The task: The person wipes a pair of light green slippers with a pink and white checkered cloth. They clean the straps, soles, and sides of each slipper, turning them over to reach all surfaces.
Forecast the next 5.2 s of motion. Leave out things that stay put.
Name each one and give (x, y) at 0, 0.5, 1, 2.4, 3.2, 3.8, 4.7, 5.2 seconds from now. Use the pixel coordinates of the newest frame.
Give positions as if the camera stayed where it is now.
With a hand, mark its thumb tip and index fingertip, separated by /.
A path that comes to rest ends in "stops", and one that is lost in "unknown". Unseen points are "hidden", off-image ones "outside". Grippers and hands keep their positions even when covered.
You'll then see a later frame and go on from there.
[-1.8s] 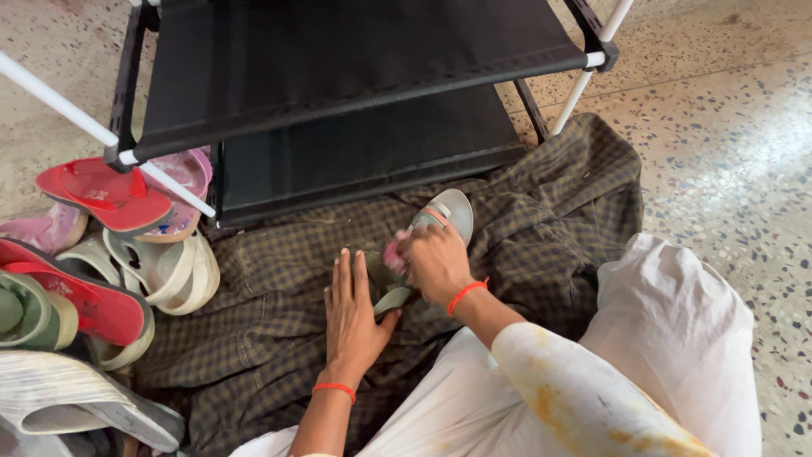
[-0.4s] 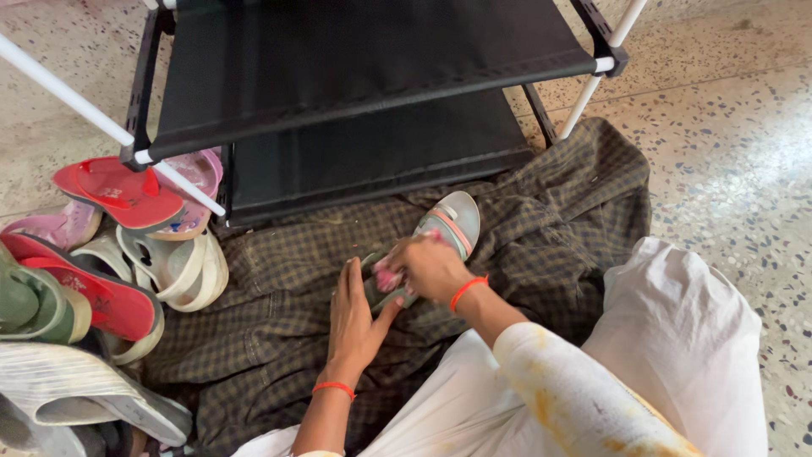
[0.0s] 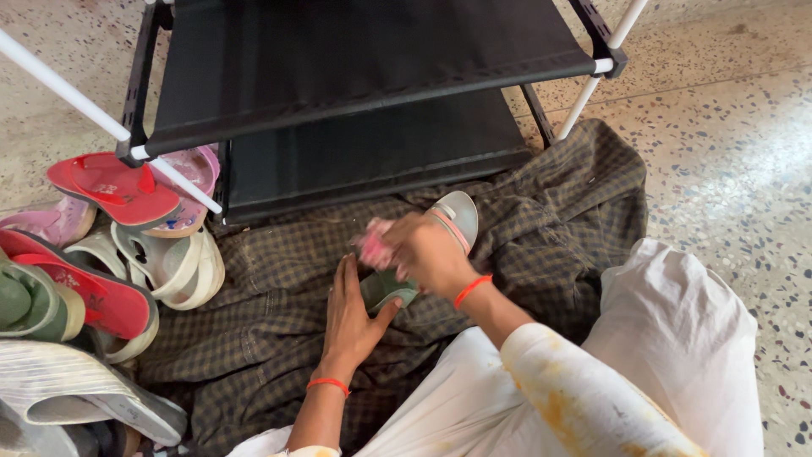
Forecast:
pink and white checkered cloth: (377, 246) (405, 232) (419, 253) (392, 267) (377, 302) (414, 258) (412, 273) (378, 282)
left hand: (400, 303)/(350, 256) (392, 285)/(382, 283) (404, 292)/(403, 273) (364, 280)/(358, 258) (350, 273)/(362, 263) (368, 276)/(365, 260) (385, 280)/(362, 256) (387, 270)/(364, 249)
right hand: (401, 266)/(394, 251) (430, 237)/(410, 222) (437, 252)/(419, 242) (411, 273)/(393, 263) (393, 300)/(390, 311) (427, 261)/(419, 257) (426, 262)/(411, 256) (394, 279)/(377, 280)

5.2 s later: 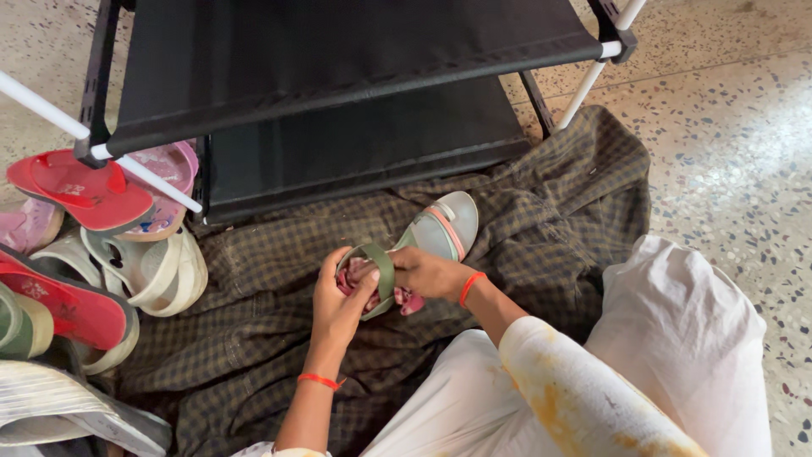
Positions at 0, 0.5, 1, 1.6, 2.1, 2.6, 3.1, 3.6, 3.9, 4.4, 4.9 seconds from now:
light green sandal with pink strap: (410, 251) (413, 253) (415, 252) (391, 269) (391, 272) (385, 274) (386, 267) (379, 272) (376, 275) (380, 275) (388, 269)
pink and white checkered cloth: (368, 283) (372, 308) (418, 266) (407, 309) (462, 241) (432, 219) (451, 258) (418, 232) (411, 222) (449, 299) (372, 267)
left hand: (376, 272)/(352, 248) (384, 282)/(361, 255) (370, 278)/(368, 261) (321, 271)/(330, 266) (362, 268)/(356, 244) (427, 272)/(407, 247) (391, 257)/(421, 248) (388, 256)/(417, 254) (388, 256)/(419, 251) (420, 261)/(427, 252) (367, 287)/(332, 243)
right hand: (385, 280)/(367, 281) (384, 294)/(355, 297) (420, 255)/(417, 253) (404, 296)/(393, 286) (474, 220)/(453, 194) (450, 214)/(442, 186) (456, 296)/(450, 276) (423, 253)/(402, 226) (429, 235)/(417, 221) (444, 282)/(441, 275) (381, 304)/(378, 286)

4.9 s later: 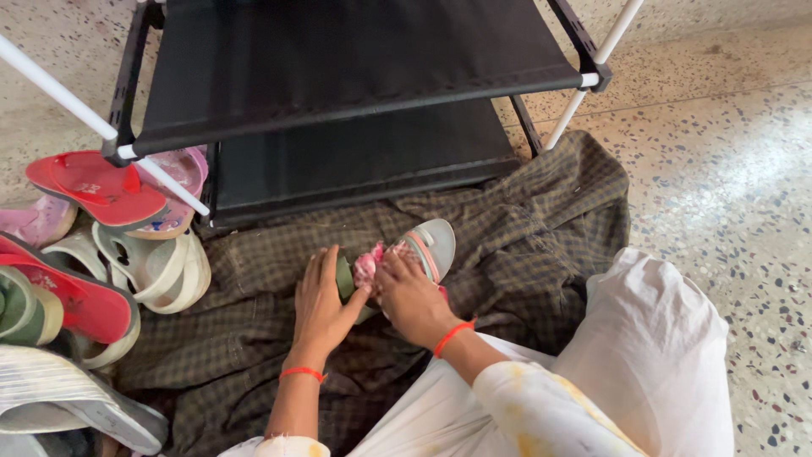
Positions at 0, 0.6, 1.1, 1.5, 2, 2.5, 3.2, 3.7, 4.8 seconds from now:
pink and white checkered cloth: (372, 267) (385, 259) (377, 264) (386, 258) (373, 266) (388, 252) (394, 248) (381, 269) (382, 231)
left hand: (366, 286)/(335, 243) (383, 320)/(346, 248) (384, 318)/(347, 251) (373, 304)/(348, 248) (369, 305)/(347, 248) stops
right hand: (380, 302)/(377, 285) (402, 289)/(399, 279) (397, 296)/(389, 248) (397, 297)/(396, 279) (385, 304)/(375, 266) (395, 291)/(389, 266) (400, 285)/(384, 256) (399, 299)/(398, 289) (388, 271)/(384, 215)

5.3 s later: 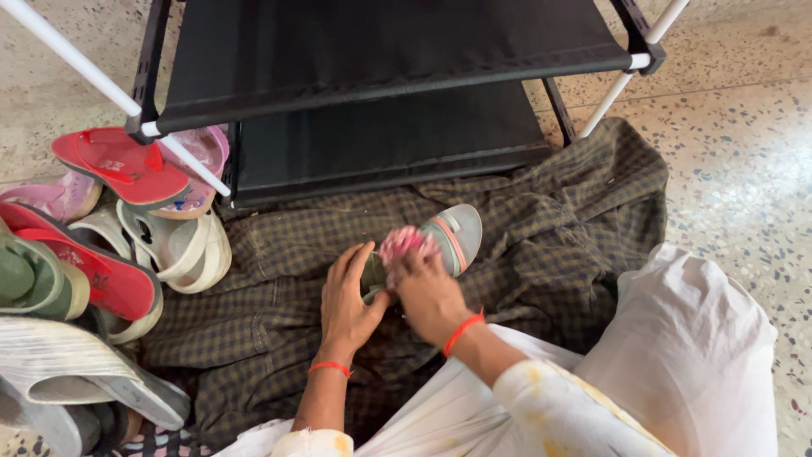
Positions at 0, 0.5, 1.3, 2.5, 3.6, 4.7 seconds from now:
pink and white checkered cloth: (405, 249) (410, 239) (406, 260) (404, 270) (434, 236) (487, 233)
left hand: (381, 294)/(370, 243) (384, 292)/(369, 244) (385, 292)/(369, 243) (386, 291)/(368, 242) (434, 303)/(407, 253) (432, 297)/(407, 247)
right hand: (413, 295)/(401, 259) (419, 290)/(406, 255) (411, 288)/(392, 256) (414, 303)/(415, 297) (448, 251)/(435, 225) (506, 233)/(487, 204)

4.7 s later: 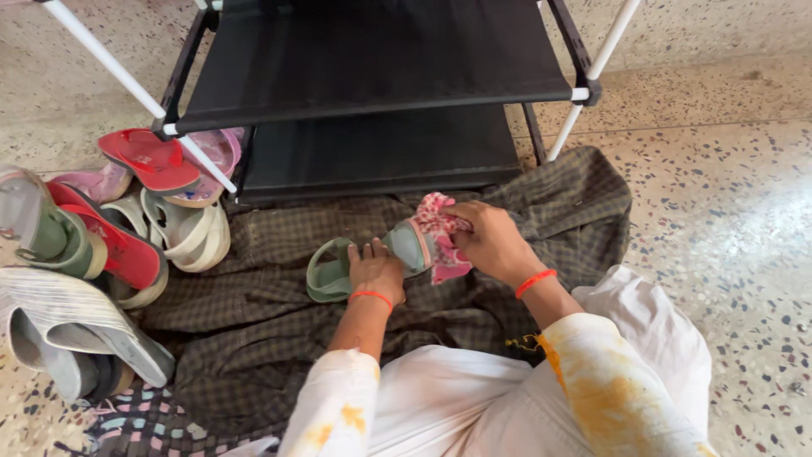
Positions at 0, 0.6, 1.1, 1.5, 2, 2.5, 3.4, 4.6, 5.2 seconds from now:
light green sandal with pink strap: (387, 254) (374, 260) (382, 260) (379, 265) (385, 262) (386, 262) (413, 213) (421, 219) (413, 233)
pink and white checkered cloth: (443, 234) (455, 220) (457, 183) (423, 221) (433, 244) (442, 281) (466, 172) (424, 185) (418, 174)
left hand: (401, 293)/(384, 245) (422, 238)/(423, 248) (424, 236)/(427, 245) (414, 240)/(423, 244) (415, 244)/(423, 236) (407, 243)/(416, 236) (391, 202)/(396, 205) (447, 240)/(448, 252) (379, 228)/(372, 209)
right hand: (459, 235)/(446, 208) (470, 223)/(458, 196) (474, 196)/(466, 163) (426, 242)/(424, 207) (440, 284)/(429, 252) (456, 295)/(447, 290) (504, 197)/(506, 134) (438, 212)/(433, 158) (433, 194)/(416, 160)

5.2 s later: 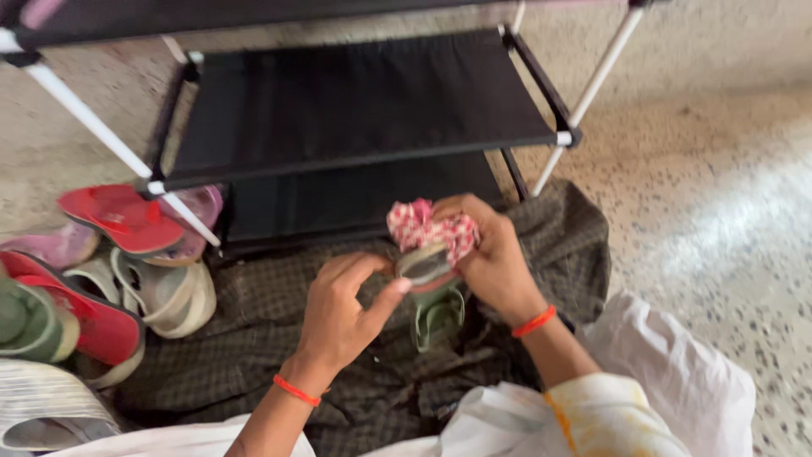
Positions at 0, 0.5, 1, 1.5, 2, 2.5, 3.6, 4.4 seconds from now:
light green sandal with pink strap: (431, 287) (413, 285) (399, 281) (398, 279) (397, 275) (394, 272) (396, 263) (379, 257)
pink and white checkered cloth: (431, 230) (463, 212) (447, 241) (412, 226) (416, 225) (443, 224) (440, 237) (398, 245)
left hand: (397, 285)/(386, 265) (397, 263)/(397, 252) (382, 256)/(379, 247) (381, 254)/(378, 242) (370, 252)/(379, 225) (374, 248)/(383, 231) (400, 270)/(389, 234) (379, 268)/(374, 232)
right hand: (446, 248)/(431, 217) (475, 239)/(473, 189) (473, 259)/(445, 222) (447, 260)/(413, 210) (439, 248)/(438, 191) (467, 247)/(446, 190) (442, 253)/(446, 205) (407, 278)/(401, 234)

